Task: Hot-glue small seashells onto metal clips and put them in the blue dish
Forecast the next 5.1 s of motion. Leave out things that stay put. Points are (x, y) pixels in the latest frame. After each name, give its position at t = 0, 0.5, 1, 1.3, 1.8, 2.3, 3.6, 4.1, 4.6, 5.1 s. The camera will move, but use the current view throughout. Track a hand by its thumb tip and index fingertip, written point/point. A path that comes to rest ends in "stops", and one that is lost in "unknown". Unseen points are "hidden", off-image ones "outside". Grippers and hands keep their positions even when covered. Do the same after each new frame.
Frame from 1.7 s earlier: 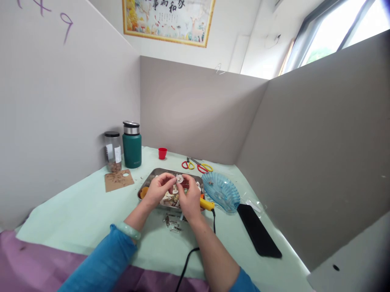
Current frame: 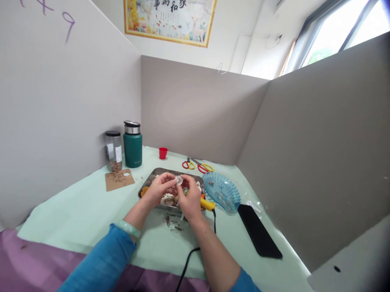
right hand: (180, 186)/(181, 177) (180, 187)/(180, 177) (180, 187)/(180, 177) (180, 185)/(180, 177) (184, 181)/(181, 178) (182, 183)/(180, 176) (180, 184)/(179, 179) (182, 181)/(180, 184) (188, 180)/(184, 178) (181, 184)/(182, 177)

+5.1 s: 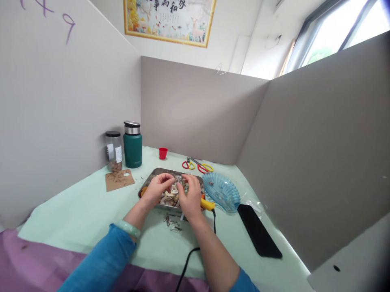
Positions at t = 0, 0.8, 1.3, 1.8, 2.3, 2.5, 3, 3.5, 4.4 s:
right hand: (181, 184)/(182, 177) (182, 181)/(180, 182) (186, 180)/(181, 189) (183, 181)/(181, 184) (183, 182)/(181, 186) (183, 182)/(180, 188) (181, 183)/(181, 180) (181, 184)/(179, 178) (178, 185)/(178, 178)

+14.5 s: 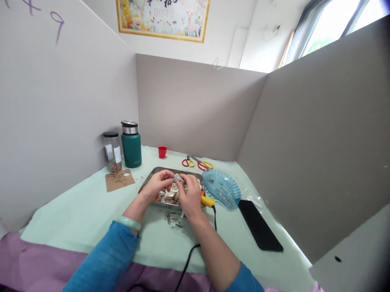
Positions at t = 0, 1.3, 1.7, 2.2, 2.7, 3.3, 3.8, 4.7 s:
small white seashell with metal clip: (178, 178) (180, 176) (179, 178) (179, 176) (190, 171) (219, 184) (226, 182) hidden
left hand: (176, 180)/(173, 178) (176, 180)/(174, 178) (176, 179)/(173, 180) (175, 179)/(173, 179) (169, 170)/(169, 175) stops
right hand: (180, 182)/(180, 176) (182, 181)/(182, 177) (180, 181)/(182, 179) (180, 181)/(182, 178) (192, 174)/(193, 172) (217, 184)/(219, 185) (225, 184)/(223, 184) (220, 176)/(219, 172)

